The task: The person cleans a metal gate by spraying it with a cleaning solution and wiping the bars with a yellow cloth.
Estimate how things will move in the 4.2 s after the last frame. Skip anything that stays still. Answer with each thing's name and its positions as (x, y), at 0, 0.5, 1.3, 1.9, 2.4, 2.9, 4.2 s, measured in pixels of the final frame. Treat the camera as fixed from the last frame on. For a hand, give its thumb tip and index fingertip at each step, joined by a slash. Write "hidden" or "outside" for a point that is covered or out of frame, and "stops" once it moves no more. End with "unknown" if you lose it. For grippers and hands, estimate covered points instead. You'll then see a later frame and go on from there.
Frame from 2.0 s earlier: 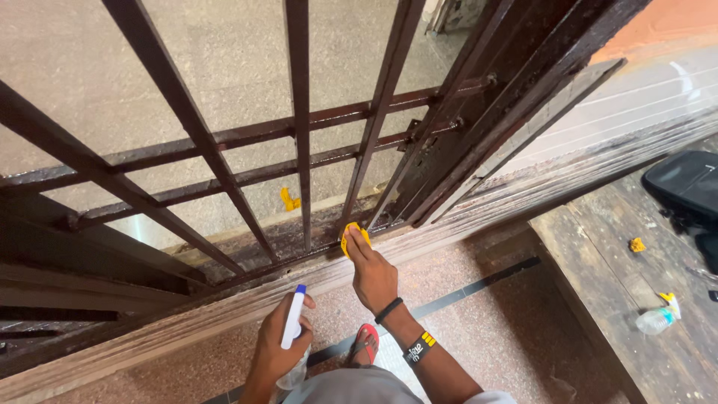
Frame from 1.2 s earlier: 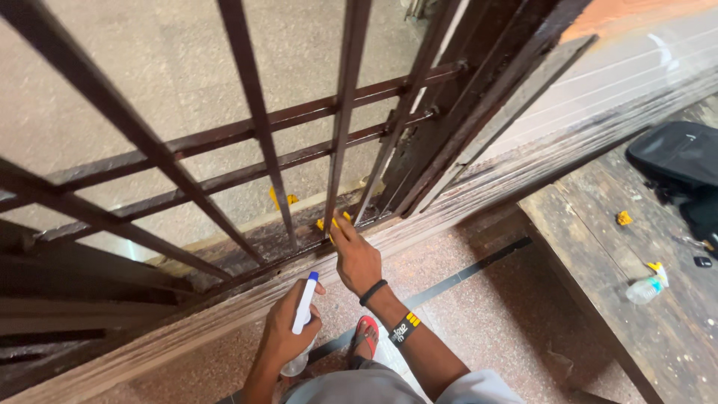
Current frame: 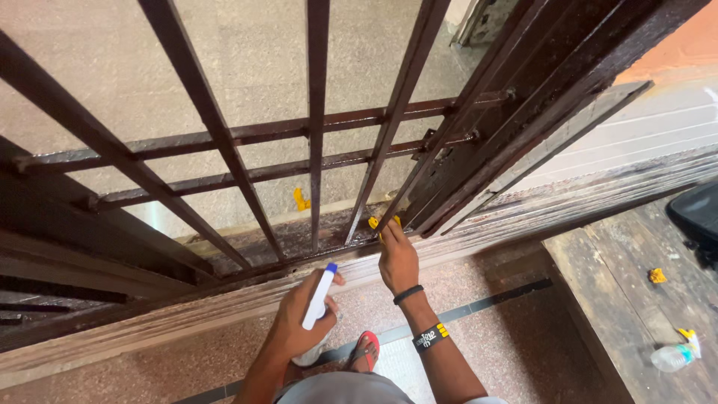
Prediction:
yellow cleaning cloth: (383, 224) (388, 233) (389, 146) (392, 145) (399, 144) (395, 160) (436, 131)
spray bottle with white head and blue nozzle: (315, 312) (234, 257) (260, 212) (276, 202) (283, 200) stops
left hand: (330, 312)/(338, 284) (272, 244)/(254, 174) (274, 216)/(280, 165) (293, 206)/(288, 149) (295, 207)/(294, 148) (298, 212)/(300, 157) (297, 210)/(298, 158)
right hand: (387, 242)/(380, 222) (394, 241)/(393, 223) (337, 192)/(386, 136) (341, 198)/(385, 137) (342, 195)/(394, 134) (338, 201)/(398, 151) (362, 177)/(433, 128)

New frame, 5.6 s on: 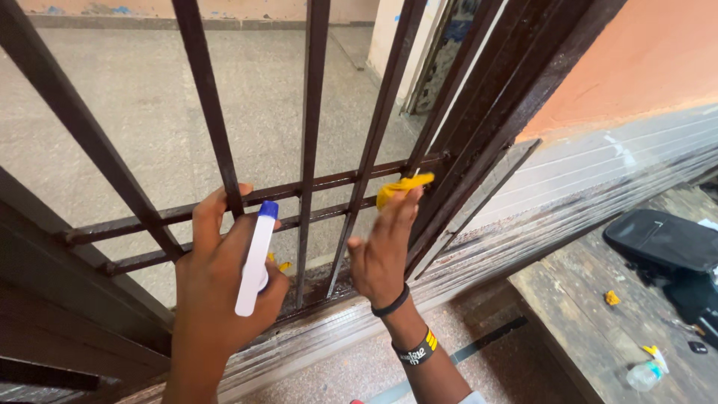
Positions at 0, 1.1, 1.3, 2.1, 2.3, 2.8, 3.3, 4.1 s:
yellow cleaning cloth: (402, 189) (396, 202) (404, 177) (426, 171) (436, 150) (439, 172) (430, 186) (440, 182)
right hand: (356, 237)/(402, 190) (353, 253)/(391, 200) (359, 236)/(400, 178) (380, 233)/(422, 175) (382, 221)/(426, 162) (391, 212)/(448, 166) (410, 206)/(434, 175) (448, 195)/(433, 171)

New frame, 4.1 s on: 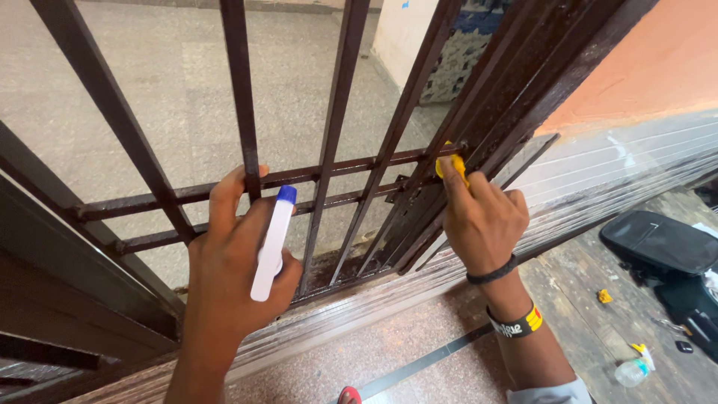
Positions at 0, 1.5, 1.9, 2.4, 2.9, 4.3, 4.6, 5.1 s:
yellow cleaning cloth: (451, 166) (428, 180) (388, 196) (384, 192) (344, 199) (345, 207) (342, 208) (342, 214)
right hand: (459, 180)/(445, 155) (417, 203)/(429, 173) (380, 212)/(393, 182) (379, 209)/(387, 180) (345, 219)/(348, 185) (334, 235)/(342, 191) (343, 238)/(341, 192) (334, 227)/(358, 188)

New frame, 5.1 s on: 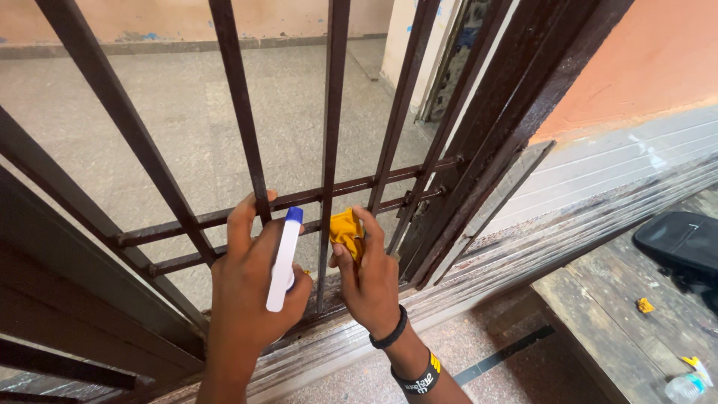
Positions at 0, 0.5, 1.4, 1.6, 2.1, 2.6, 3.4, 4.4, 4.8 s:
yellow cleaning cloth: (347, 231) (342, 242) (342, 232) (346, 233) (340, 215) (343, 227) (331, 252) (336, 272) (335, 278)
spray bottle with white head and blue nozzle: (283, 268) (284, 271) (299, 269) (297, 270) (289, 267) (286, 268) (292, 268) (304, 269) (302, 269)
left hand: (294, 271)/(291, 224) (298, 268)/(292, 225) (306, 277)/(295, 238) (308, 275)/(299, 236) (298, 271)/(295, 223) (298, 268)/(295, 222) (303, 273)/(296, 226) (319, 275)/(307, 234) (318, 279)/(306, 235)
right hand: (339, 244)/(361, 206) (354, 251)/(339, 220) (335, 248)/(342, 212) (347, 234)/(338, 210) (346, 211)/(319, 212) (348, 234)/(329, 216) (335, 255)/(319, 254) (333, 275)/(322, 278) (328, 281)/(319, 280)

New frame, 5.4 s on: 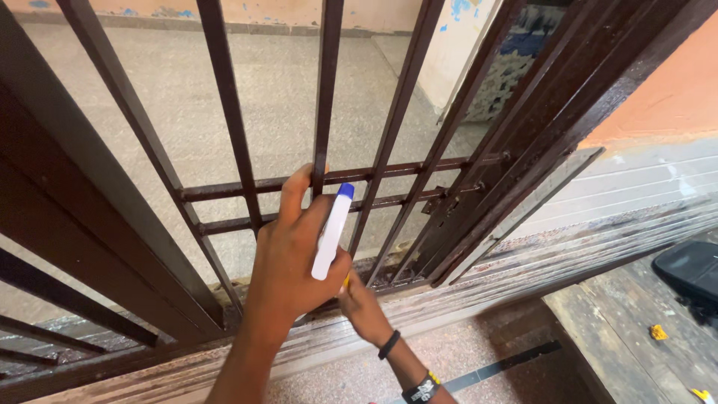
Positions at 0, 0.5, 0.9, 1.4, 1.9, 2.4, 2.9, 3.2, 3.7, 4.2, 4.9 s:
yellow cleaning cloth: (348, 281) (350, 277) (356, 273) (354, 280) (353, 284) (354, 286) (355, 288) (361, 284) (358, 284) (355, 286) (356, 293)
right hand: (338, 285)/(332, 265) (339, 283)/(335, 265) (359, 292)/(359, 267) (349, 303)/(345, 284) (348, 306)/(344, 278) (347, 307)/(345, 289) (350, 309)/(349, 290) (356, 310)/(354, 278) (350, 310)/(350, 282) (350, 309)/(348, 280) (354, 316)/(357, 280)

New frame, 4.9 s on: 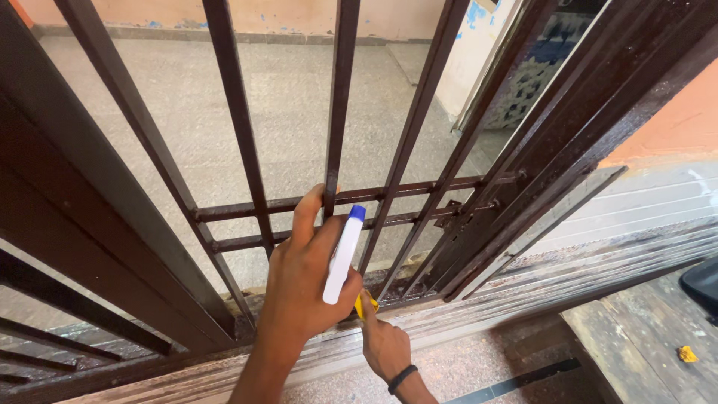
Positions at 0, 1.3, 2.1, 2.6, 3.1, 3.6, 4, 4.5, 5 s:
yellow cleaning cloth: (365, 304) hidden hidden (339, 314) (321, 294) (313, 303) (311, 306) (314, 289) (335, 284)
spray bottle with white head and blue nozzle: (341, 263) (350, 265) (356, 289) (312, 370) (288, 399) (276, 395) (272, 373) (269, 364) (274, 357)
left hand: (349, 271)/(344, 232) (357, 276)/(349, 222) (360, 269)/(352, 237) (318, 368)/(316, 325) (294, 397)/(291, 352) (283, 391)/(282, 344) (276, 375)/(279, 331) (273, 368)/(277, 324) (274, 361)/(280, 320)
right hand: (363, 328)/(366, 292) (372, 342)/(375, 344) (359, 312)/(356, 295) (338, 329)/(334, 306) (312, 304)/(310, 288) (303, 311)/(300, 295) (301, 315)/(299, 298) (305, 299)/(304, 276) (328, 301)/(327, 280)

